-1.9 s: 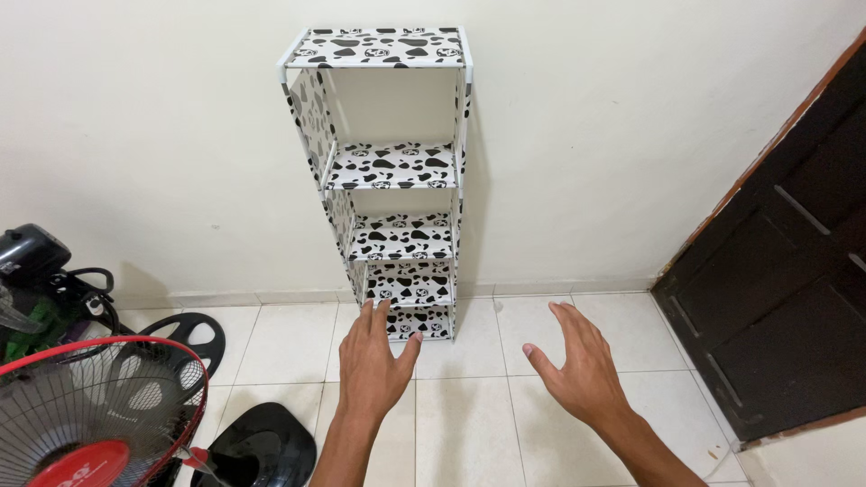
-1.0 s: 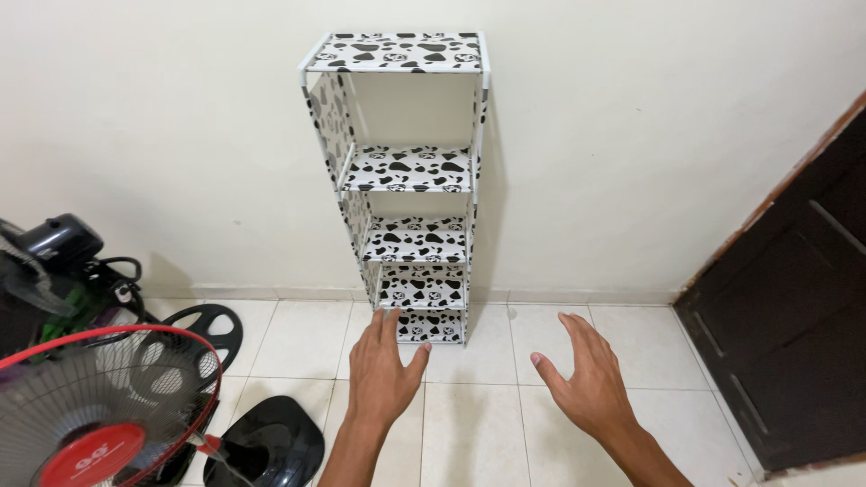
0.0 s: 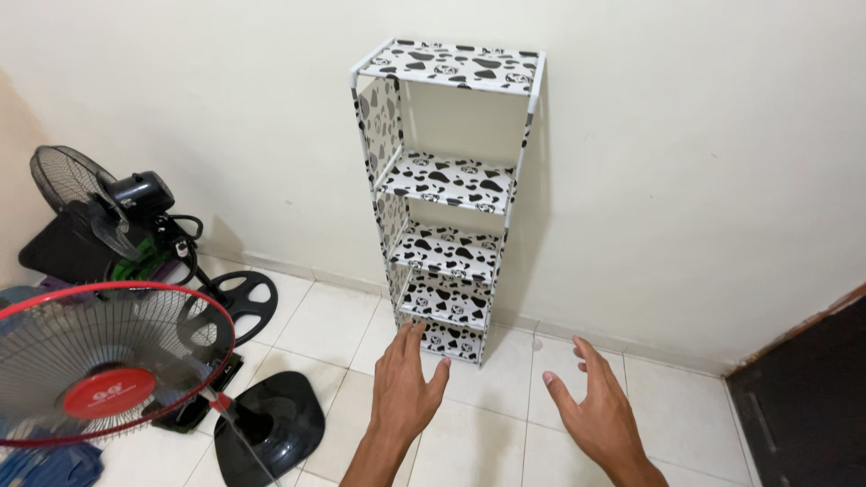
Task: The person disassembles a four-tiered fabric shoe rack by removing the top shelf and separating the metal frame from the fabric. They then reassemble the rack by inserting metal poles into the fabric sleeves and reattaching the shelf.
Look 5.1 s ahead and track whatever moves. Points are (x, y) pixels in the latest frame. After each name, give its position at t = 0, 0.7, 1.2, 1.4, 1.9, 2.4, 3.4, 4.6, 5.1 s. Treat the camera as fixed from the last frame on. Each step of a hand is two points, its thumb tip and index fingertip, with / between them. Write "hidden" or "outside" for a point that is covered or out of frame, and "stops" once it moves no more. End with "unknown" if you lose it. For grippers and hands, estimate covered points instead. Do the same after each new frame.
cow-print shelf panel with white end bars: (453, 66) (453, 66) (453, 66) (449, 53) (463, 60) (468, 53) (468, 44) (450, 61) (450, 61)
left hand: (445, 362)/(419, 324) (390, 232)/(372, 216) (374, 160)/(349, 147) (378, 156)/(360, 149) (380, 154)/(374, 159) (387, 149)/(382, 159) (384, 126)/(383, 131) (367, 224)/(349, 212) (330, 296)/(313, 276)
right hand: (548, 376)/(581, 339) (500, 250)/(529, 233) (513, 179)/(548, 170) (520, 171)/(539, 172) (547, 171)/(555, 180) (560, 172)/(569, 178) (562, 178)/(568, 190) (553, 265)/(580, 260) (531, 364)/(566, 356)

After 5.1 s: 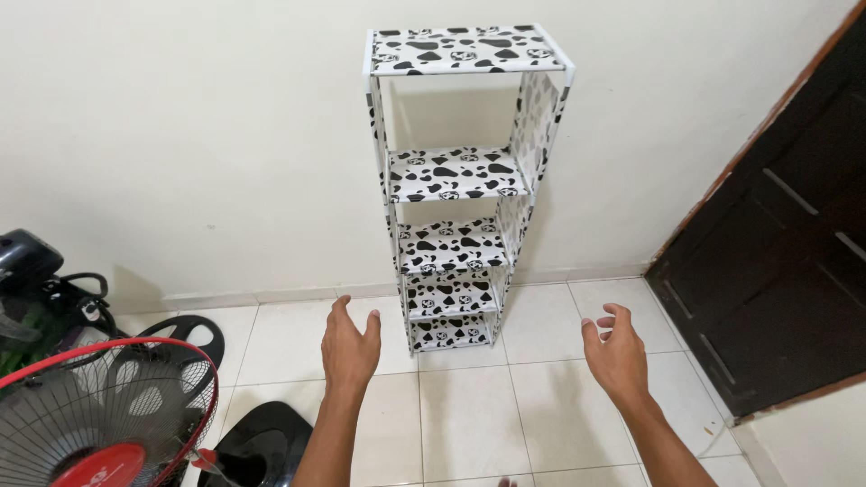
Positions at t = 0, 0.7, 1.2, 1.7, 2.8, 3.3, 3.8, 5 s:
cow-print shelf panel with white end bars: (463, 50) (463, 50) (463, 50) (463, 50) (463, 50) (463, 50) (463, 50) (462, 73)
left hand: (373, 314)/(344, 297) (369, 335)/(338, 317) (365, 344)/(334, 328) (366, 344)/(335, 326) (370, 335)/(343, 318) (383, 274)/(360, 259) (388, 127)/(366, 119) (376, 126)/(372, 124)
right hand: (586, 323)/(609, 308) (584, 336)/(605, 318) (587, 340)/(606, 321) (582, 340)/(602, 321) (558, 329)/(577, 312) (535, 274)/(553, 260) (452, 131)/(455, 125) (375, 112)/(390, 104)

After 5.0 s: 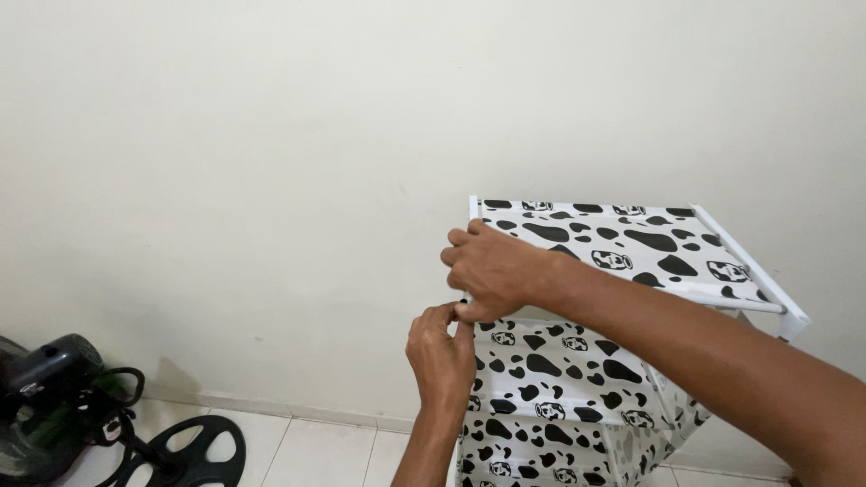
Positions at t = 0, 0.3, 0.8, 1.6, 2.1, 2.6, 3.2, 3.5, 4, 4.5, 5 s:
cow-print shelf panel with white end bars: (609, 250) (607, 250) (629, 233) (629, 233) (593, 229) (595, 219) (598, 220) (588, 252) stops
left hand: (466, 317)/(461, 309) (473, 319)/(463, 310) (495, 295)/(473, 265) (575, 318)/(515, 284) (823, 353)/(813, 316) (813, 331)/(817, 315) (815, 353)/(807, 315) (638, 299)/(629, 289) (474, 244)/(450, 239) (428, 238)/(432, 236) (432, 221)/(436, 211)
right hand: (469, 305)/(490, 289) (462, 312)/(458, 288) (558, 318)/(554, 268) (844, 317)/(857, 298) (821, 314)/(831, 327) (815, 299)/(832, 320) (829, 292)/(843, 308) (814, 304)/(847, 291) (715, 279)/(740, 251) (487, 227)/(496, 212) (439, 211)/(439, 189)

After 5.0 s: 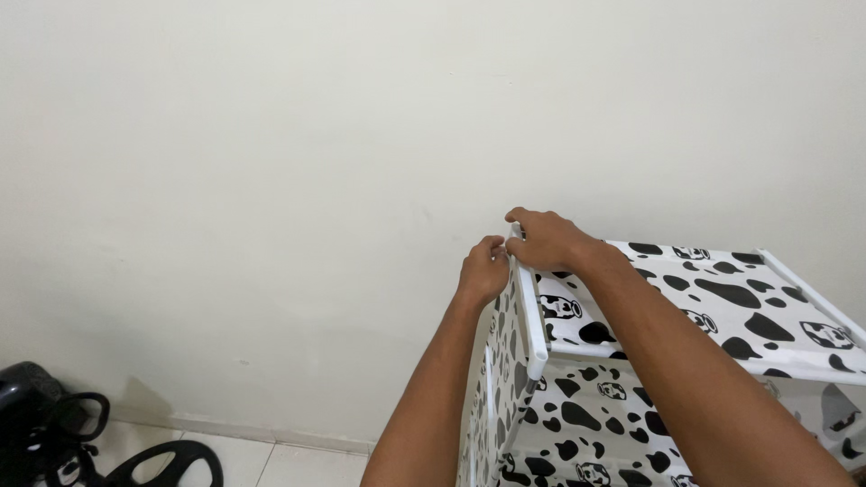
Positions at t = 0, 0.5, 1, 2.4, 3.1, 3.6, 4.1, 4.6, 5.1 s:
cow-print shelf panel with white end bars: (677, 304) (687, 303) (689, 302) (593, 275) (555, 281) (557, 285) (553, 285) (554, 288) (553, 297)
left hand: (499, 252)/(499, 240) (514, 246)/(514, 240) (504, 243)/(506, 246) (762, 238)/(735, 231) (718, 248)/(695, 243) (717, 252)/(696, 246) (715, 259)/(695, 249) (713, 259)/(696, 257) (713, 239)/(704, 239)
right hand: (520, 246)/(513, 220) (509, 239)/(526, 245) (508, 239)/(524, 243) (764, 242)/(737, 233) (704, 256)/(691, 259) (713, 258)/(696, 262) (711, 259)/(695, 269) (714, 259)/(691, 271) (708, 261)/(698, 257)

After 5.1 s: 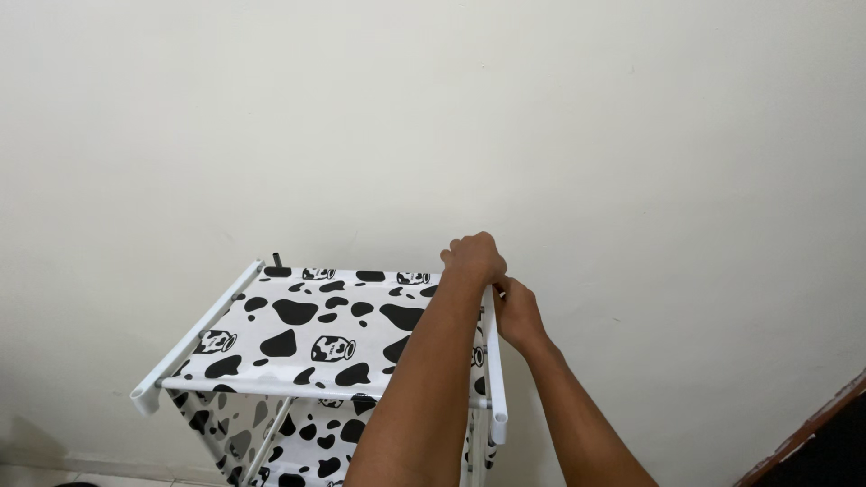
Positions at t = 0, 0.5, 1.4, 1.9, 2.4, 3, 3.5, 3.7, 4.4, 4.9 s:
cow-print shelf panel with white end bars: (338, 329) (345, 325) (378, 316) (436, 379) outside hidden hidden hidden hidden hidden
left hand: (492, 267)/(490, 268) (495, 251)/(488, 259) (323, 229)/(288, 206) (289, 292)/(294, 294) (464, 471)/(461, 468) outside unknown
right hand: (494, 288)/(491, 284) (501, 283)/(486, 299) (555, 276)/(526, 278) (671, 390)/(632, 370) outside unknown

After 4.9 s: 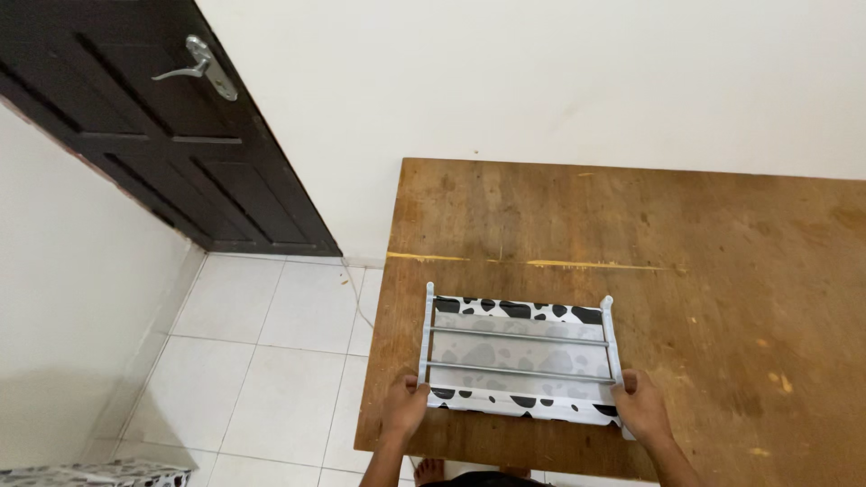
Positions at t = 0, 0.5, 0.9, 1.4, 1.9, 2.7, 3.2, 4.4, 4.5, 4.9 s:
cow-print shelf panel with white end bars: (520, 357) (513, 362) (517, 362) (518, 340) (512, 344) (520, 324) (514, 335) (516, 342) stops
left hand: (424, 383)/(416, 380) (418, 388)/(416, 391) (415, 389)/(411, 394) (412, 317)/(420, 339) (408, 288)/(412, 312) (427, 252)/(420, 261) (423, 251)/(418, 271) (421, 260)/(418, 280) stops
right hand: (614, 382)/(618, 374) (593, 367)/(605, 367) (598, 357)/(602, 357) (611, 351)/(606, 338) (615, 337)/(599, 340) (614, 268)/(607, 290) (611, 270)/(606, 289) (612, 277)/(605, 296) (612, 277)/(605, 294) (614, 280)/(608, 306)

